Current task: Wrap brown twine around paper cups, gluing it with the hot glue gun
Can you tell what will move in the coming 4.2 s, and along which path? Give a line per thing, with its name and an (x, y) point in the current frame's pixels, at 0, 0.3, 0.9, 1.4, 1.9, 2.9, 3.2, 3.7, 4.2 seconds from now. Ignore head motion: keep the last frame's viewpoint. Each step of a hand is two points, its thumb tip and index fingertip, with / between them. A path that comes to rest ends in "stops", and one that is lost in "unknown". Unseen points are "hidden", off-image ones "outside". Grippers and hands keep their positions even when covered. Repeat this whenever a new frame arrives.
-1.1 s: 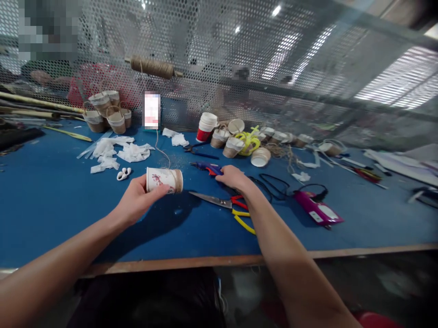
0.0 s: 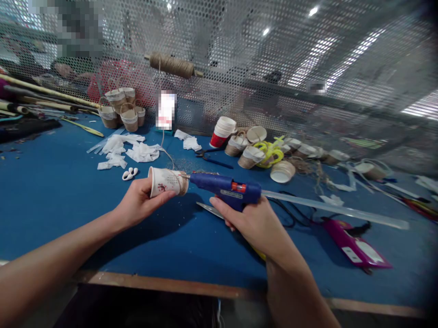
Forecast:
blue hot glue gun: (229, 190) (229, 190) (227, 191) (225, 194) (225, 195) (223, 198) (223, 199) (223, 200) (229, 196)
left hand: (173, 193)/(176, 191) (173, 192)/(175, 191) (173, 193)/(176, 190) (171, 188)/(170, 192) (171, 188)/(173, 189) (172, 186)/(173, 187) (171, 185)/(173, 186) (171, 181)/(171, 181) (173, 188)/(175, 190)
right hand: (211, 198)/(227, 215) (214, 202)/(213, 211) (215, 205)/(208, 204) (216, 210)/(206, 201) (218, 211)/(206, 205) (216, 210)/(206, 205) (217, 210)/(208, 207) (217, 209)/(208, 208) (220, 211)/(208, 205)

